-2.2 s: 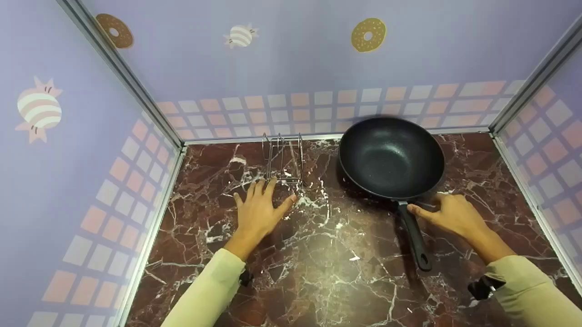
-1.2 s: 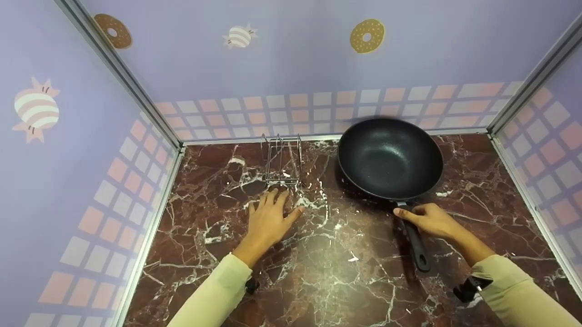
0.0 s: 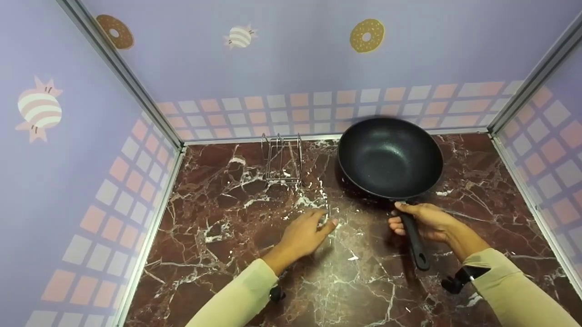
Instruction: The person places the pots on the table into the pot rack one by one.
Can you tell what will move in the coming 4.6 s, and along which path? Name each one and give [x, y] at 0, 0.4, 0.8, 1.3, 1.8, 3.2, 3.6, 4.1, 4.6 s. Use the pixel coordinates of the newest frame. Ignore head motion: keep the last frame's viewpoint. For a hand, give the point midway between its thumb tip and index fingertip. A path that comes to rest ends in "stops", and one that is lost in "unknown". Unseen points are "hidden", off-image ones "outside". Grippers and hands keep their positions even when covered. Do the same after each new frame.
left hand: [329, 210] [340, 214] [359, 222] [379, 233] [400, 242] [424, 237] [425, 235] [425, 236] [420, 235]

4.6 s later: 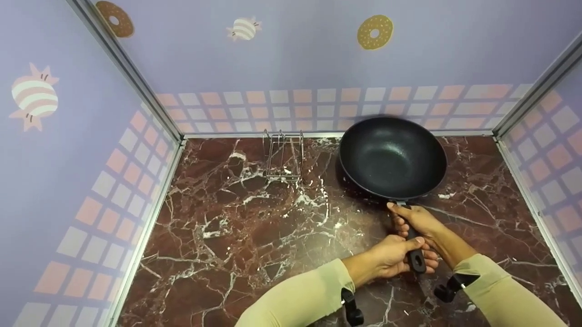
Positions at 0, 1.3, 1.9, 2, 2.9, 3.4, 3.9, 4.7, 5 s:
black wok with long handle: [393, 160] [395, 142] [395, 132] [395, 131] [392, 122] [387, 118] [380, 114] [364, 106] [360, 104]
left hand: [422, 238] [401, 235] [390, 231] [388, 230] [380, 232] [376, 228] [372, 224] [358, 217] [354, 213]
right hand: [391, 207] [379, 197] [373, 190] [372, 190] [368, 192] [360, 189] [356, 187] [339, 179] [335, 176]

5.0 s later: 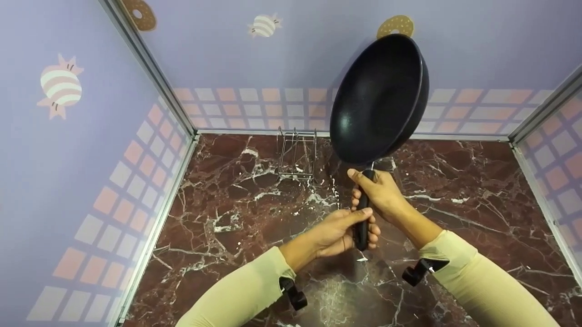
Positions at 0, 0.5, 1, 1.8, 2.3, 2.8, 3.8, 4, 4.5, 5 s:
black wok with long handle: [379, 104] [369, 96] [357, 90] [335, 89] [323, 91] [317, 91] [311, 93] [306, 95] [293, 99] [289, 103]
left hand: [369, 213] [358, 210] [348, 207] [332, 206] [322, 206] [313, 206] [297, 209] [294, 209] [285, 210] [281, 210]
right hand: [350, 175] [340, 171] [330, 167] [310, 167] [300, 167] [293, 167] [279, 170] [277, 171] [268, 173] [267, 174]

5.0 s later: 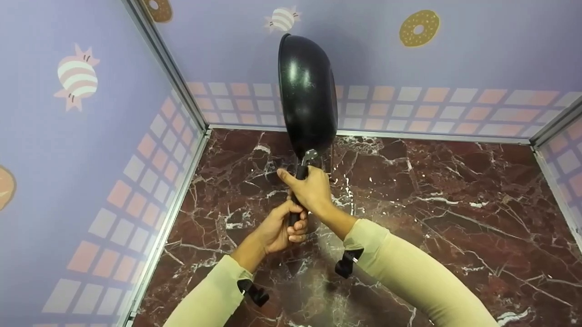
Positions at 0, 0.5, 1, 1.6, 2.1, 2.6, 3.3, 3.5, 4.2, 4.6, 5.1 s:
black wok with long handle: [308, 100] [303, 104] [302, 108] [303, 113] [303, 115] [302, 116] [302, 120] stops
right hand: [283, 172] [281, 171] [281, 172] [281, 174] [280, 175] [281, 177] [281, 181] [281, 181] [285, 184] [290, 187] [294, 190]

